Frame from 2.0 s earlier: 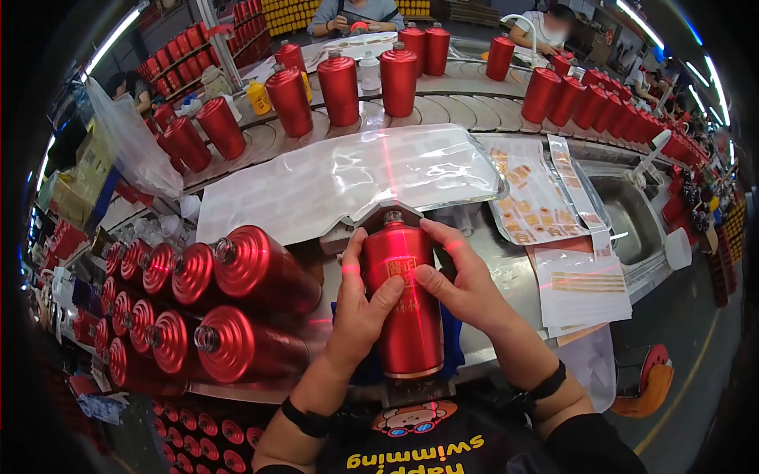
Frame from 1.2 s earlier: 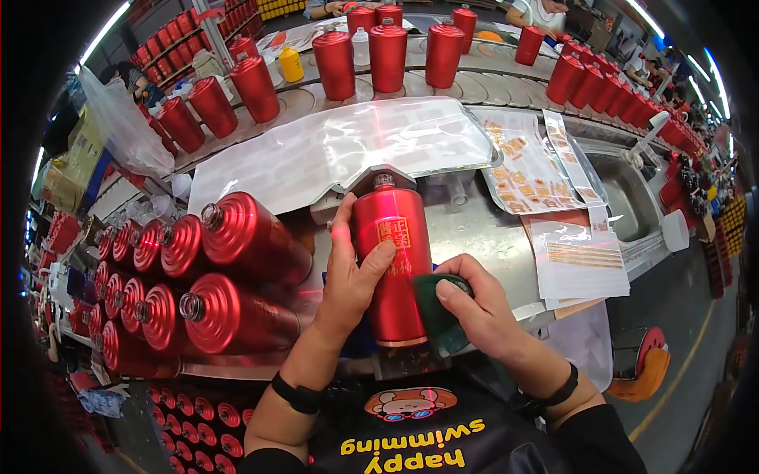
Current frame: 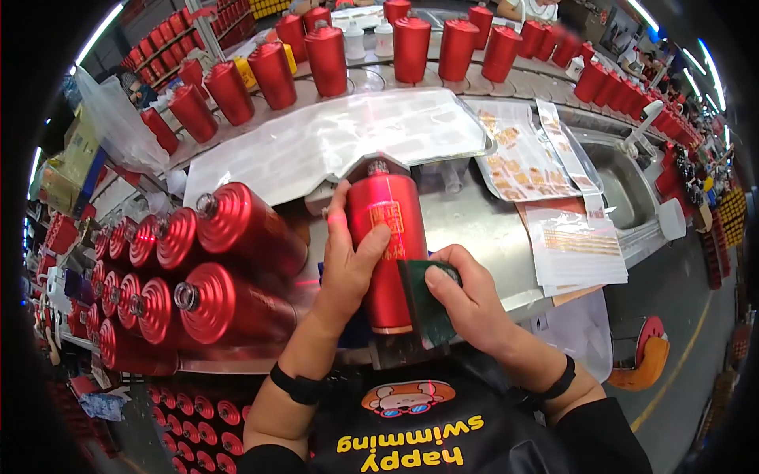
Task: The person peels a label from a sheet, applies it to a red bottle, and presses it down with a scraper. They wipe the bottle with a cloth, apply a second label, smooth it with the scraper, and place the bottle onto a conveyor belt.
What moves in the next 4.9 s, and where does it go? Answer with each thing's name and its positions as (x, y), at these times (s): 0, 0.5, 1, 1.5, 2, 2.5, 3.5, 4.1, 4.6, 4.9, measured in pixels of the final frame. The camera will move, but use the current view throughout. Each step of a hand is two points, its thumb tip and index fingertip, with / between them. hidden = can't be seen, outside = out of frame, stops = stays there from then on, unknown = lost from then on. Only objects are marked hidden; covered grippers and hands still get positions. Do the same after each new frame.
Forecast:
red bottle: (390, 249) (389, 249) (387, 252) (387, 251) (374, 290) (363, 314) (408, 310) (140, 403) (153, 371) (144, 375)
green scraper: (426, 299) (429, 264) (408, 225) (389, 189) (484, 196) (454, 193) (501, 245) (425, 265) (390, 265) (382, 266)
left hand: (382, 225)/(348, 186) (381, 243)/(342, 191) (411, 338)/(350, 258) (414, 329)/(347, 260) (436, 283)/(409, 213) (364, 280)/(357, 250) (407, 197)/(414, 205) (98, 401)/(94, 384) (117, 347)/(110, 342) (147, 365)/(108, 369)
right hand: (429, 274)/(430, 268) (422, 252)/(424, 235) (391, 203)/(393, 185) (399, 198)/(405, 181) (480, 175)/(476, 168) (448, 180)/(452, 174) (496, 228)/(499, 223) (427, 251)/(422, 221) (382, 253)/(382, 229) (372, 255)/(377, 236)

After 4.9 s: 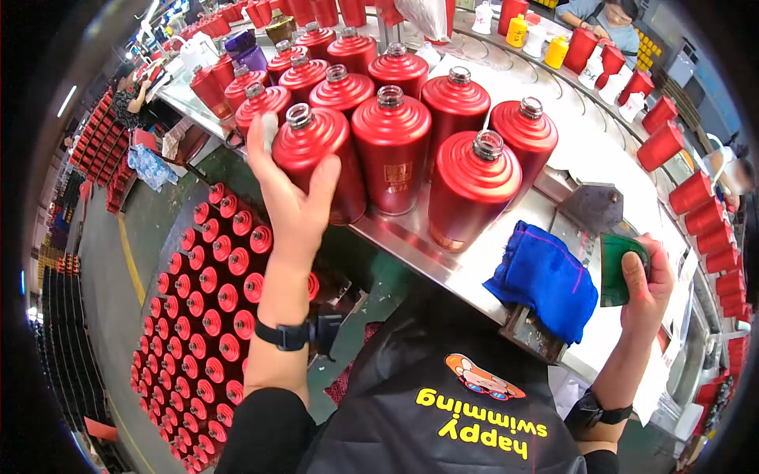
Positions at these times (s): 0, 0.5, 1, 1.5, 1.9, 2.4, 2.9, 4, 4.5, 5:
red bottle: (320, 164) (318, 148) stops
green scraper: (620, 269) (618, 265) (674, 173) (688, 195) (700, 217) (714, 248) hidden hidden hidden hidden
red bottle: hidden hidden (529, 21) (529, 39) (572, 56) (706, 260) (608, 273) (589, 271) (593, 262) (600, 261)
white cover sheet: (581, 148) (581, 148) (581, 148) (581, 148) (581, 148) (581, 148) (581, 148) (581, 148) (581, 148) (574, 163)
left hand: (335, 159)/(263, 123) (360, 193)/(293, 168) (347, 218)/(296, 188) (348, 251)/(339, 231) (345, 233)/(336, 196) (566, 345)/(593, 255) (615, 261)/(599, 226) (611, 251)/(583, 205) (603, 246)/(587, 196) (606, 241)/(595, 197)
right hand: (626, 258)/(628, 250) (624, 250)/(625, 251) (676, 158)/(669, 137) (543, 30)/(535, 18) (573, 36)/(581, 34) (701, 186)/(695, 185) (631, 237)/(616, 230) (632, 235)/(622, 230) (649, 252)/(654, 237) (660, 216)/(659, 212)

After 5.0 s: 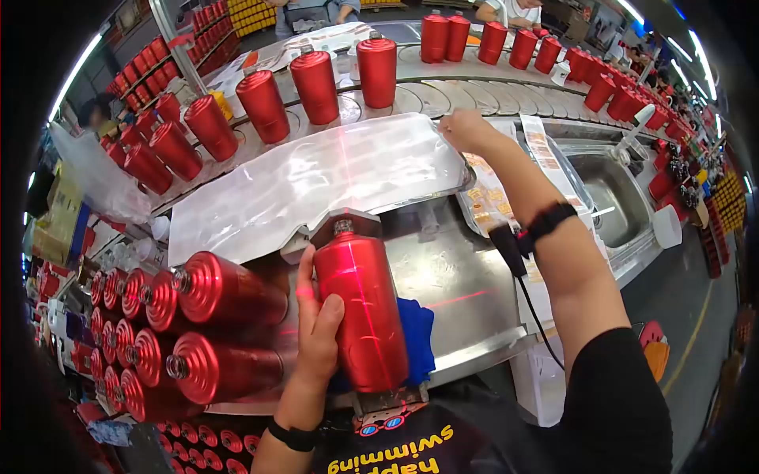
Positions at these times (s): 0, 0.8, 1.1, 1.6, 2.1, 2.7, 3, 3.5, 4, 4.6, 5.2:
green scraper: hidden (439, 115) (437, 125) (429, 148) (429, 148) (385, 115) (360, 100) (320, 76) hidden hidden hidden
white cover sheet: (326, 184) (301, 185) (318, 178) (287, 183) (280, 186) (326, 174) (340, 176) (260, 198) (256, 192) (226, 200) (212, 190)
left hand: (339, 296)/(312, 248) (344, 295)/(311, 250) (373, 273)/(347, 218) (401, 134)/(382, 136) (389, 126)/(384, 131) (327, 117)/(328, 120) (333, 125)/(332, 130) unknown
right hand: (447, 137)/(443, 133) (410, 98)/(411, 101) (404, 100)/(405, 104) (389, 121)/(392, 126) (387, 122)/(388, 125) (413, 103)/(415, 98) (409, 160)/(410, 149) (291, 39)/(286, 69) (322, 157)/(343, 143) (280, 170)/(310, 160) (256, 167)/(259, 165)

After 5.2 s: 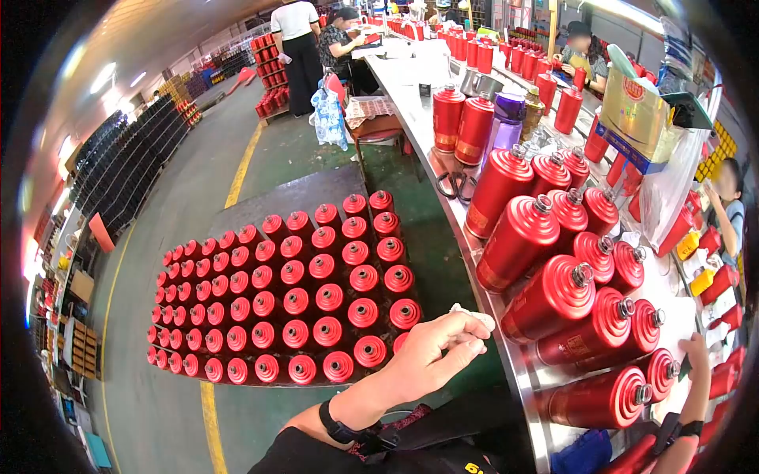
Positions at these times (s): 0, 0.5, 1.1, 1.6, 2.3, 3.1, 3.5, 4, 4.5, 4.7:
red bottle: (634, 457) (634, 457) (634, 457) (634, 457) (634, 457) (634, 457) (634, 457) (634, 457) (622, 471) (621, 470)
left hand: (477, 345)/(484, 335) (472, 348)/(481, 336) outside/(564, 458) outside (599, 459)/(599, 449) (602, 450)/(595, 444) (601, 449)/(595, 443) (598, 453)/(596, 446) outside/(633, 449) outside/(632, 452)
right hand: (682, 344)/(681, 341) (720, 313)/(721, 301) unknown

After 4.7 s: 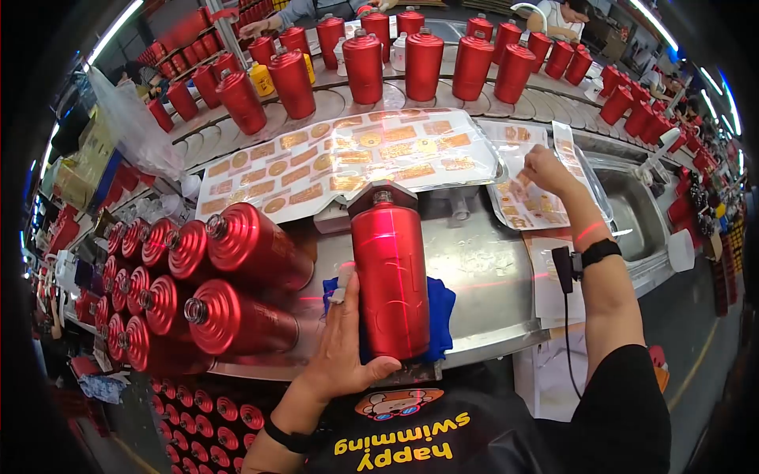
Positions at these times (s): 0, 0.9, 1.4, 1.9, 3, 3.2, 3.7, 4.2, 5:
gold label: (522, 181) (439, 161) (386, 261) (386, 259) (387, 250) (387, 248) (387, 250) (387, 252) (388, 256)
left hand: (405, 365)/(350, 274) (375, 301)/(355, 249) (379, 281)/(347, 227) (397, 279)/(351, 230) (380, 270)/(356, 226) (394, 277)/(356, 227) (394, 274)/(357, 226) (382, 260)/(355, 220) (378, 226)/(369, 208)
right hand: (524, 173)/(528, 169) (440, 148)/(446, 142) (394, 238)/(397, 223) (385, 235)/(391, 220) (406, 267)/(418, 211) (409, 274)/(419, 211) (412, 262)/(416, 214) (410, 258)/(416, 217) (403, 274)/(418, 213)

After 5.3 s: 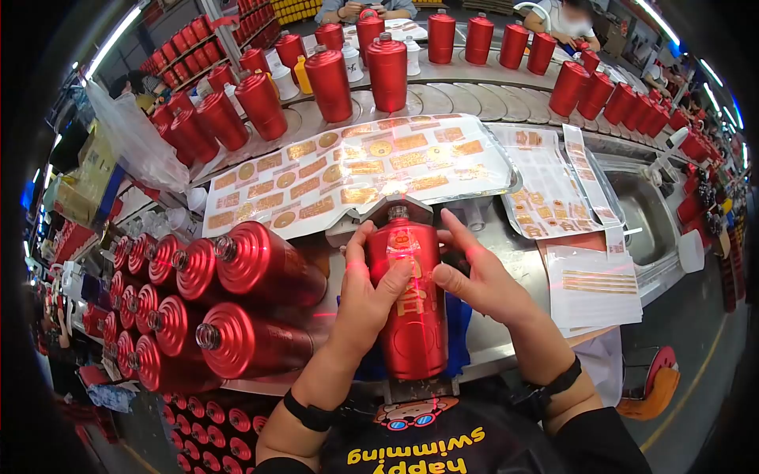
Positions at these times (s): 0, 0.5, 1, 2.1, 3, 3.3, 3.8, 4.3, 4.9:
green scraper: hidden (475, 249) (448, 240) (475, 262) (457, 243) (466, 257) (467, 269) (470, 283) (465, 273)
left hand: (403, 259)/(373, 226) (405, 259)/(373, 223) (407, 257)/(375, 221) (421, 295)/(425, 252) (416, 305)/(385, 233) (438, 340)/(434, 274) (439, 376)/(410, 309) (438, 358)/(402, 273) (397, 285)/(392, 261)
right hand: (428, 277)/(444, 217) (464, 240)/(461, 211) (426, 227)/(415, 214) (472, 244)/(472, 231) (447, 226)/(448, 211) (462, 238)/(460, 226) (463, 258)/(465, 242) (463, 270)/(462, 257) (455, 265)/(453, 247)

